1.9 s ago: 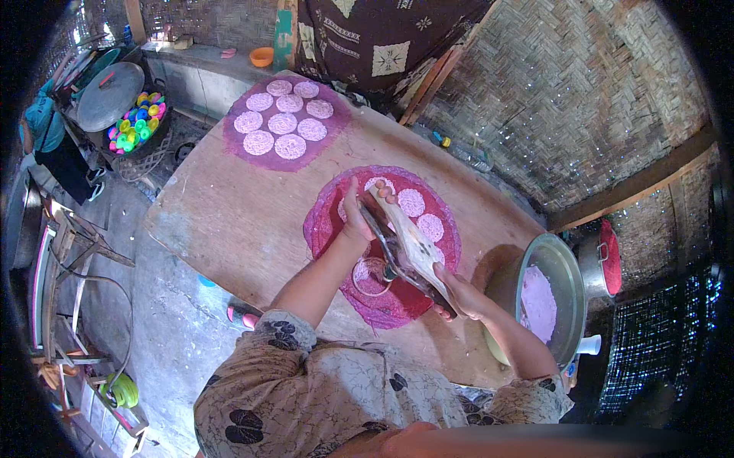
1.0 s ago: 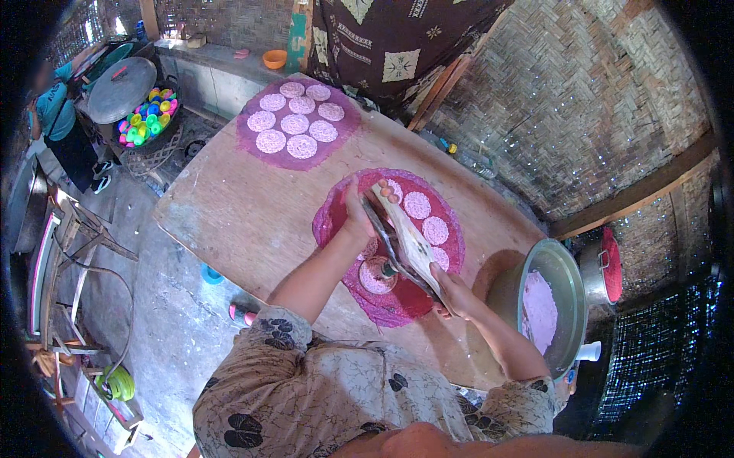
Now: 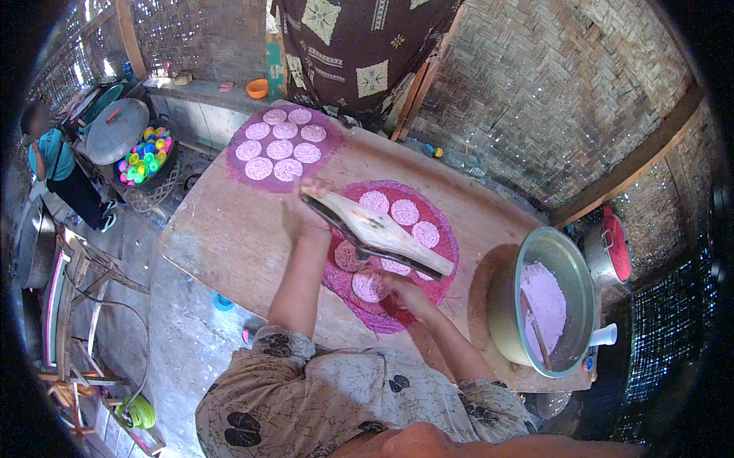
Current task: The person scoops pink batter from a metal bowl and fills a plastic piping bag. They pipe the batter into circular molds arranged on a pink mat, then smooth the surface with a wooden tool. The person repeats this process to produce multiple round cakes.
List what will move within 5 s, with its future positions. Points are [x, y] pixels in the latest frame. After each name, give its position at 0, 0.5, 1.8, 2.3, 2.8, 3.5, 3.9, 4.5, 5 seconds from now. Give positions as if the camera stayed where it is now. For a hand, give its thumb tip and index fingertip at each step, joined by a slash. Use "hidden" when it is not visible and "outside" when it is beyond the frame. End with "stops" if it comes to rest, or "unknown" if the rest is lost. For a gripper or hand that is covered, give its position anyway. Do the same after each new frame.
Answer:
light wooden press plunger: [376, 231] [261, 305] [314, 301] [431, 261] [430, 263] [438, 265] [407, 230] [300, 299] [319, 303]
dark two-handled press barrel: [361, 247] [241, 295] [288, 295] [414, 274] [411, 268] [423, 279] [391, 246] [246, 292] [291, 301]
circular ring mold: [370, 285] [369, 285] [408, 291] stops
left hand: [296, 177]/[303, 185] [159, 239]/[232, 296] [205, 204]/[275, 264] [366, 190]/[385, 205] [371, 199]/[384, 215] [386, 194]/[392, 209] [324, 170]/[338, 184] [170, 239]/[231, 288] [244, 251]/[292, 281]
right hand: [385, 292]/[369, 284] [375, 308]/[374, 259] [426, 314]/[431, 272] [456, 267]/[447, 307] [454, 270]/[457, 307] [471, 272]/[428, 279] [413, 292]/[408, 280] [423, 294]/[416, 278] [441, 301]/[440, 293]

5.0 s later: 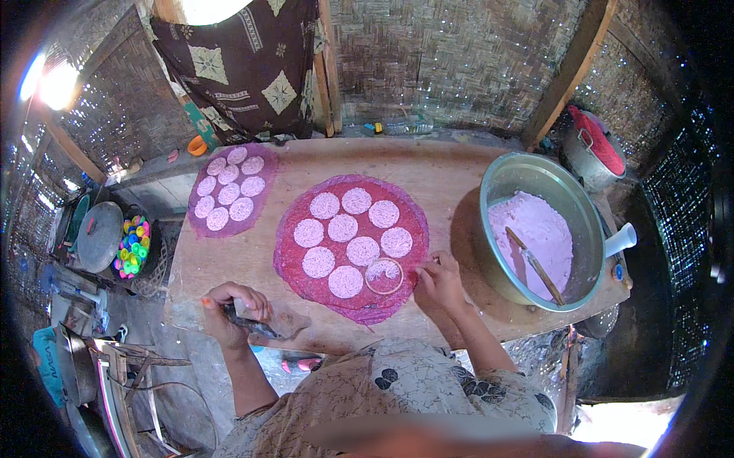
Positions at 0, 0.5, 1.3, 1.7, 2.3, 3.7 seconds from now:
light wooden press plunger: [273, 319] [354, 333] [433, 327] [492, 285] [588, 268] [247, 314]
dark two-handled press barrel: [249, 325] [336, 351] [444, 320] [484, 303] [487, 236] [195, 301]
left hand: [194, 298]/[247, 308] [241, 316]/[300, 306] [442, 357]/[450, 323] [492, 326]/[500, 300] [475, 266]/[480, 235] [221, 284]/[196, 281]
right hand: [423, 271]/[420, 264] [390, 350]/[382, 313] [495, 357]/[488, 307] [531, 287]/[518, 256] [604, 193]/[621, 175] [377, 293]/[393, 258]

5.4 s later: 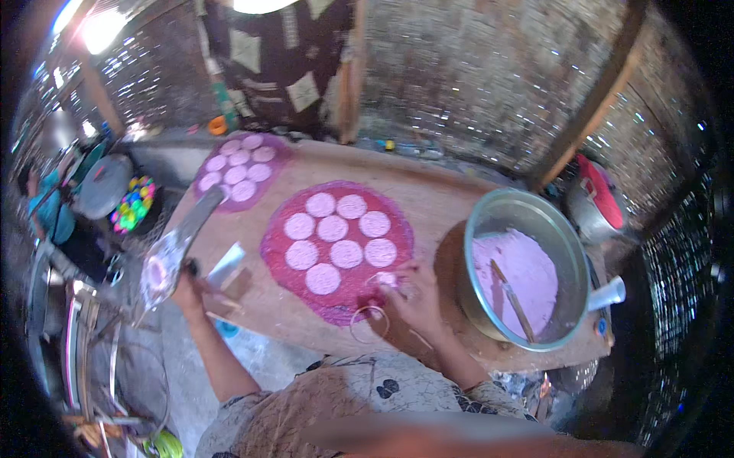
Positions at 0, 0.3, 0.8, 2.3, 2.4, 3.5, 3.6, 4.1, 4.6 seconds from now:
light wooden press plunger: [217, 278] [207, 273] [219, 273] [292, 169] [302, 165] [371, 134] [384, 136] [455, 138] [430, 144]
dark two-handled press barrel: [162, 267] [149, 262] [166, 266] [356, 201] [381, 202] [461, 180] [471, 182] [525, 210] [513, 186]
circular ring mold: [369, 324] [369, 324] [365, 319] [361, 279] stops
long flat batter spatula: [513, 300] [513, 300] [513, 300] [518, 277] [524, 272] [511, 269] [527, 272] [580, 267] [553, 237]
left hand: [181, 258]/[178, 253] [168, 254]/[164, 246] [186, 256]/[181, 249] [346, 190]/[335, 165] [377, 195]/[366, 171] [456, 181]/[456, 157] [465, 183]/[467, 160] [523, 203]/[526, 186] [514, 195]/[521, 177]
right hand: [385, 287]/[394, 275] [537, 262]/[541, 251] [377, 343]/[375, 334] [535, 300]/[535, 294] [540, 289]/[541, 284] [515, 276]/[519, 274] [532, 284]/[535, 278] [588, 278]/[583, 272] [561, 273]/[566, 251]

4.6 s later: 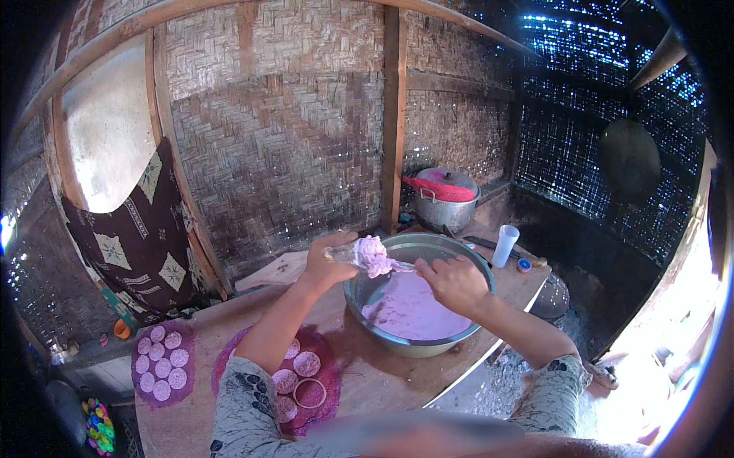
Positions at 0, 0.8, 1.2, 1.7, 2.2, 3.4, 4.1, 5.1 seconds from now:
light wooden press plunger: [283, 269] [274, 272] [275, 270] [271, 282] [275, 280] [301, 310] [351, 337] [351, 339]
dark two-handled press barrel: [359, 254] [340, 246] [346, 246] [334, 260] [337, 251] [252, 245] [298, 374] [303, 379]
long flat batter spatula: [404, 267] [414, 262] [413, 249] [402, 274] [378, 284] [443, 317] stops
left hand: [364, 260]/[360, 244] [351, 248]/[342, 239] [355, 248]/[347, 236] [346, 261]/[337, 252] [351, 251]/[338, 243] [258, 253]/[256, 248] [311, 369]/[306, 355] [318, 399]/[321, 363]
right hand: [434, 280]/[425, 265] [438, 270]/[439, 262] [443, 260]/[441, 255] [430, 282]/[424, 272] [388, 303]/[385, 280] [377, 318]/[361, 310] [343, 344]/[340, 311] [397, 351]/[369, 387]

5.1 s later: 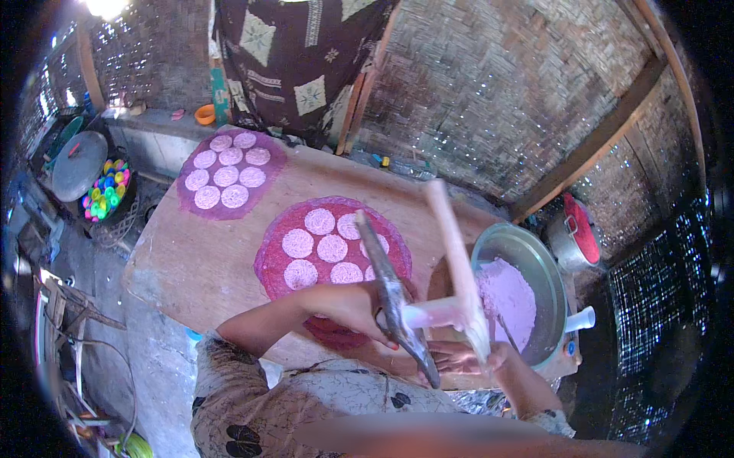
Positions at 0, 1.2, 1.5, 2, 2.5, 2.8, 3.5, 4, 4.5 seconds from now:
light wooden press plunger: [462, 303] [421, 266] [416, 264] [398, 268] [407, 272] [403, 281] [402, 275] [394, 275] [451, 291]
dark two-handled press barrel: [393, 309] [381, 287] [379, 287] [369, 287] [384, 290] [381, 298] [381, 292] [372, 286] [428, 287]
left hand: [396, 342]/[421, 305] [353, 190]/[388, 194] [347, 192]/[378, 195] [335, 201]/[360, 204] [348, 207]/[372, 212] [344, 220]/[366, 226] [341, 210]/[365, 215] [348, 206]/[361, 214] [369, 279]/[375, 247]
right hand: [499, 353]/[428, 352] [456, 300]/[410, 316] [449, 297]/[406, 313] [424, 304]/[397, 310] [433, 310]/[419, 320] [430, 319]/[416, 326] [423, 312]/[416, 327] [412, 315]/[412, 325] [445, 346]/[444, 332]

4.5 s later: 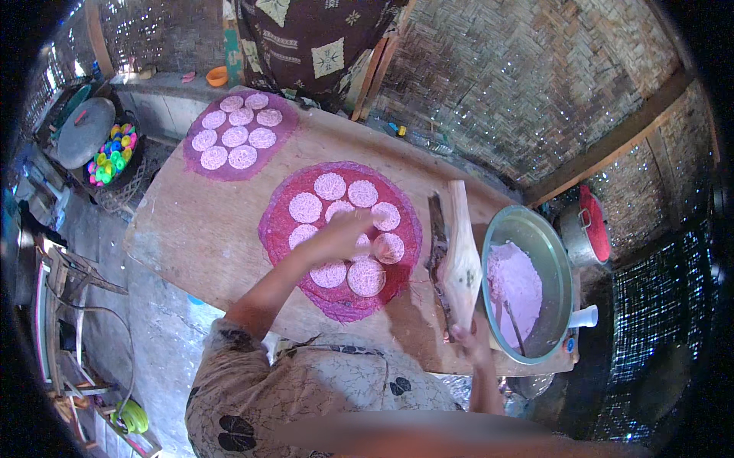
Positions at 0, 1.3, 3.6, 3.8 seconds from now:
light wooden press plunger: [461, 269] [410, 332] [456, 360] [456, 360]
dark two-handled press barrel: [437, 263] [428, 313] [456, 333] [456, 333]
circular ring mold: [366, 277] [335, 329] [382, 343] [382, 343]
left hand: [377, 250]/[385, 216] [329, 349]/[347, 313] [288, 217]/[287, 214] [289, 215]/[287, 215]
right hand: [450, 327]/[450, 312] [420, 360]/[445, 334] [413, 240]/[418, 240] [418, 241]/[422, 239]

